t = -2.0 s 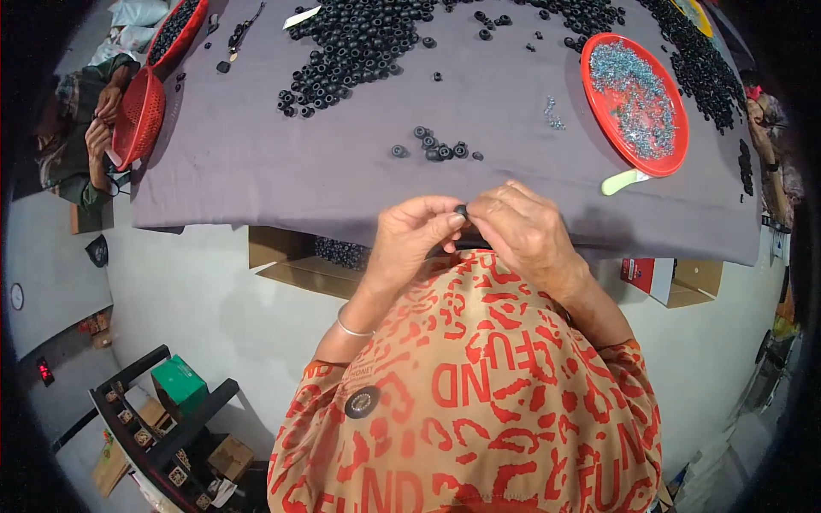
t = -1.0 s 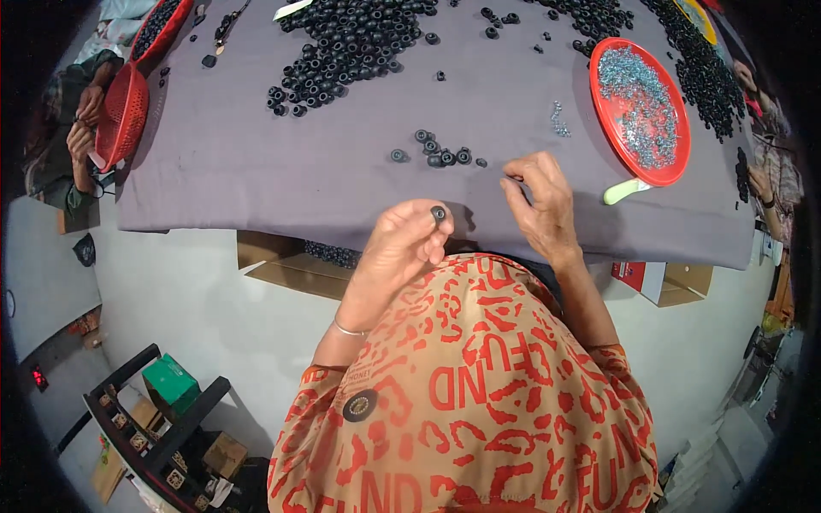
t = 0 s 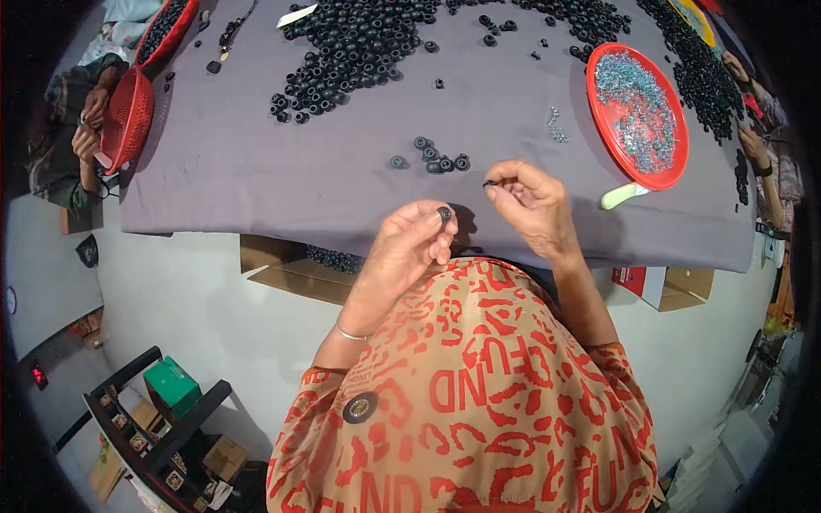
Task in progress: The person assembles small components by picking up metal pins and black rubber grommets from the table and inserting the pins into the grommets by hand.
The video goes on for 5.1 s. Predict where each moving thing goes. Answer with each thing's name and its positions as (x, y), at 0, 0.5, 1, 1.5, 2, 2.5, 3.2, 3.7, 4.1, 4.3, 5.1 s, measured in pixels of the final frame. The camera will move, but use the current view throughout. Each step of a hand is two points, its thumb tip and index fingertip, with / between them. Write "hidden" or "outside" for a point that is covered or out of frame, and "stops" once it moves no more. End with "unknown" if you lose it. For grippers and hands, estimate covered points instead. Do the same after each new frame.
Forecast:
round black grommet: (444, 214) (456, 219) (464, 225) (469, 228) (471, 228) (472, 236) (472, 243) (475, 251) (471, 274) (470, 282) hidden
small black plug: (489, 183) (505, 215) (514, 225) (505, 227) (496, 232) (487, 243) (483, 251) (485, 255) hidden hidden hidden
left hand: (432, 214)/(447, 212) (445, 219)/(460, 219) (455, 225)/(472, 226) (457, 226)/(474, 228) (458, 225)/(476, 228) (462, 237)/(474, 235) (463, 244)/(471, 243) (466, 248)/(473, 252) (464, 270)/(471, 273) (466, 278)/(469, 280) (419, 164)/(408, 156)
right hand: (494, 193)/(493, 182) (509, 220)/(503, 200) (510, 233)/(512, 212) (508, 237)/(515, 223) (499, 237)/(510, 228) (493, 241)/(503, 235) (487, 250)/(499, 242) (487, 269)/(475, 244) (480, 286)/(473, 270) (475, 292)/(471, 276) (446, 93)/(443, 82)

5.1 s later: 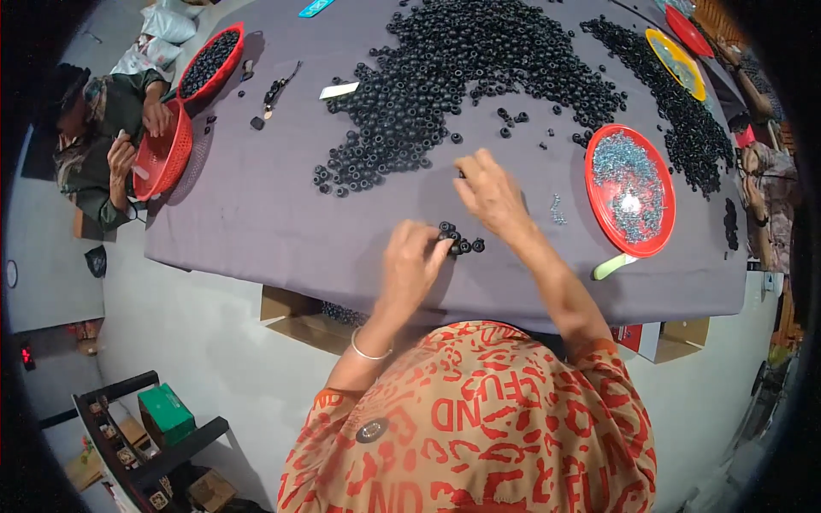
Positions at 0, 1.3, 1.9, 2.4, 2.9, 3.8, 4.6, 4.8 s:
small black plug: (460, 173) (502, 197) stops
small metal spring pin: hidden hidden hidden hidden (526, 218) (535, 219) (545, 211) (548, 210)
left hand: (441, 242)/(433, 235) (493, 285)/(480, 238) (448, 206)/(444, 192) (468, 187)/(471, 175) (510, 213)/(510, 211) (533, 225)/(522, 223) (533, 219)/(520, 217) (531, 212)/(523, 207)
right hand: (467, 179)/(465, 169) (554, 201)/(558, 192) (543, 200)/(543, 194) (547, 201)/(550, 196) (529, 218)/(528, 211) (535, 220)/(532, 223) (545, 215)/(545, 213) (549, 213)/(551, 210)

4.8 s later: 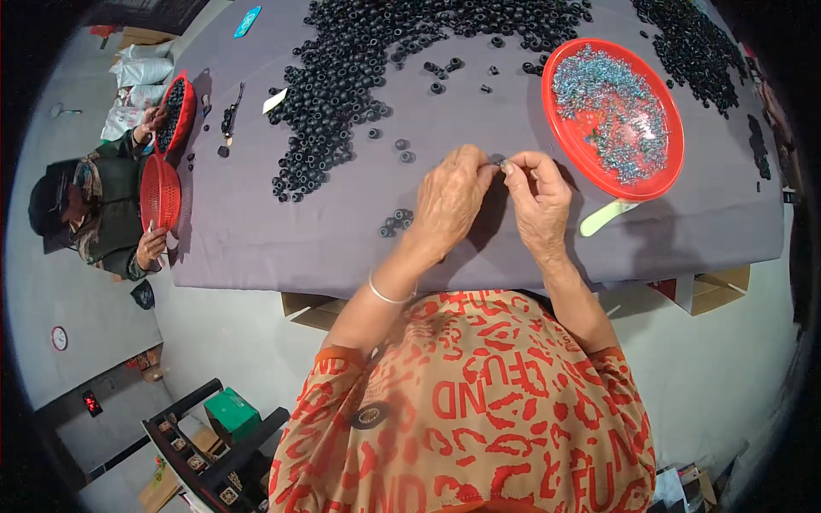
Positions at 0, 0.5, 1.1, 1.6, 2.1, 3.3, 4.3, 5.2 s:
round black grommet: hidden (436, 179) (405, 232) (409, 241) (424, 253) (430, 314) (401, 245) (419, 264)
small black plug: (446, 162) (446, 162) (446, 162) (446, 162) (446, 162) (446, 162) (451, 159) (446, 255)
small metal spring pin: (499, 164) (491, 173) (461, 175) stops
small metal spring pin: hidden hidden hidden (444, 219) (431, 249) hidden hidden hidden
left hand: (486, 169)/(476, 166) (440, 182)/(455, 164) (396, 237)/(403, 217) (401, 246)/(405, 223) (412, 257)/(414, 232) (421, 311)/(433, 311) (389, 247)/(405, 244) (403, 264)/(420, 263)
right hand: (507, 166)/(510, 162) (496, 173)/(501, 172) (496, 175)/(500, 175) (453, 221)/(452, 214) (440, 254)/(437, 248) (436, 321)/(428, 307) (459, 161)/(456, 154) (460, 263)/(454, 242)

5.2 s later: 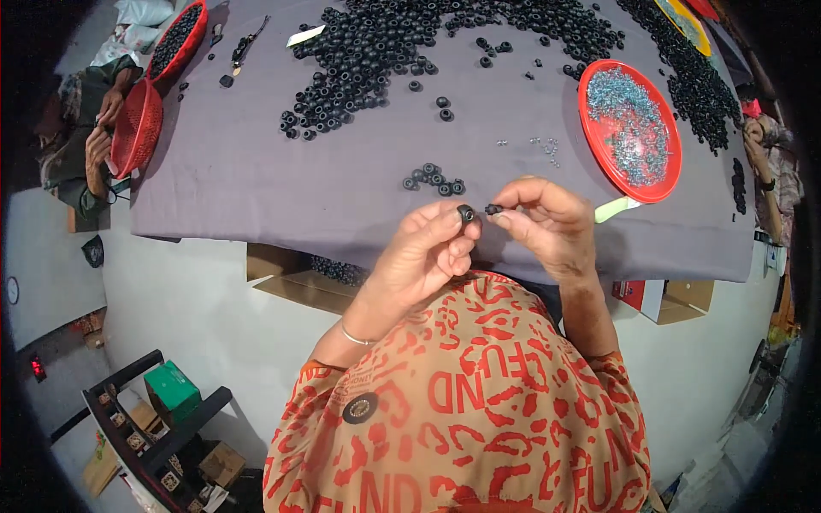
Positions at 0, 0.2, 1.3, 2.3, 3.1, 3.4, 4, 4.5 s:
round black grommet: (464, 214) (470, 220) (467, 236) (467, 275) (437, 195) hidden hidden hidden
small black plug: (493, 209) (495, 225) (473, 242) hidden hidden hidden hidden hidden
round black grommet: (446, 115) (446, 115) (446, 115) (446, 115) (446, 115) (446, 115) (444, 113) (436, 180)
left hand: (448, 211)/(464, 214) (451, 216)/(469, 222) (455, 235)/(468, 236) (457, 268)/(461, 282) (446, 204)/(434, 188) (443, 200)/(426, 177) (438, 121)/(437, 112) (421, 180)/(437, 171)
right hand: (500, 222)/(500, 199) (502, 232)/(510, 217) (481, 240)/(485, 235) (466, 282)/(473, 269) (509, 151)/(508, 140) (505, 157)/(506, 144) (509, 152)/(510, 142) (514, 147)/(514, 140)

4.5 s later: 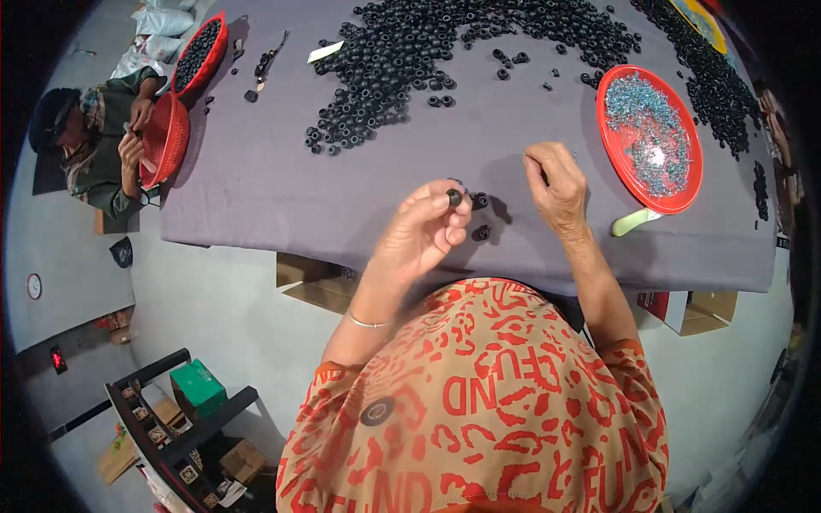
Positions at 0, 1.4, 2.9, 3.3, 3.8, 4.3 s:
round black grommet: (453, 198) (466, 240) (479, 248) (481, 273) (431, 226) (413, 197)
small metal spring pin: hidden (498, 227) (487, 252) hidden hidden hidden
left hand: (439, 198)/(455, 188) (458, 239)/(464, 225) (468, 244)/(480, 225) (470, 265)/(485, 257) (425, 225)/(435, 231) (407, 199)/(419, 202)
right hand: (533, 159)/(532, 153) (508, 235)/(504, 226) (494, 257)/(497, 247) (489, 279)/(488, 263) (479, 149)/(473, 136) (435, 103)/(426, 85)

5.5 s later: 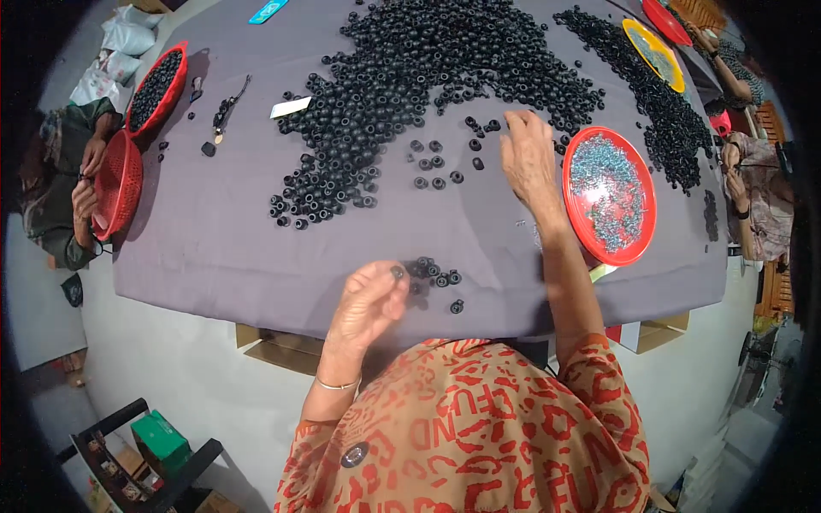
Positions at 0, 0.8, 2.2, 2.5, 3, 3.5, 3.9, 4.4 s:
round black grommet: (396, 272) (385, 274) (401, 288) (445, 303) (479, 321) (477, 333) (469, 345) (470, 373)
small black plug: hidden hidden (447, 225) (478, 284) (498, 321) (487, 337) (476, 348) hidden
left hand: (388, 275)/(398, 269) (376, 277)/(385, 272) (389, 290)/(399, 287) (431, 303)/(446, 295) (466, 319)/(478, 317) (463, 330)/(477, 328) (459, 342)/(463, 342) (462, 372)/(470, 369)
right hand: (504, 139)/(509, 117) (447, 117)/(441, 100) (449, 226)/(445, 215) (482, 292)/(480, 275) (503, 326)/(510, 315) (491, 336)/(501, 332) (483, 347)/(490, 344) (476, 385)/(470, 372)

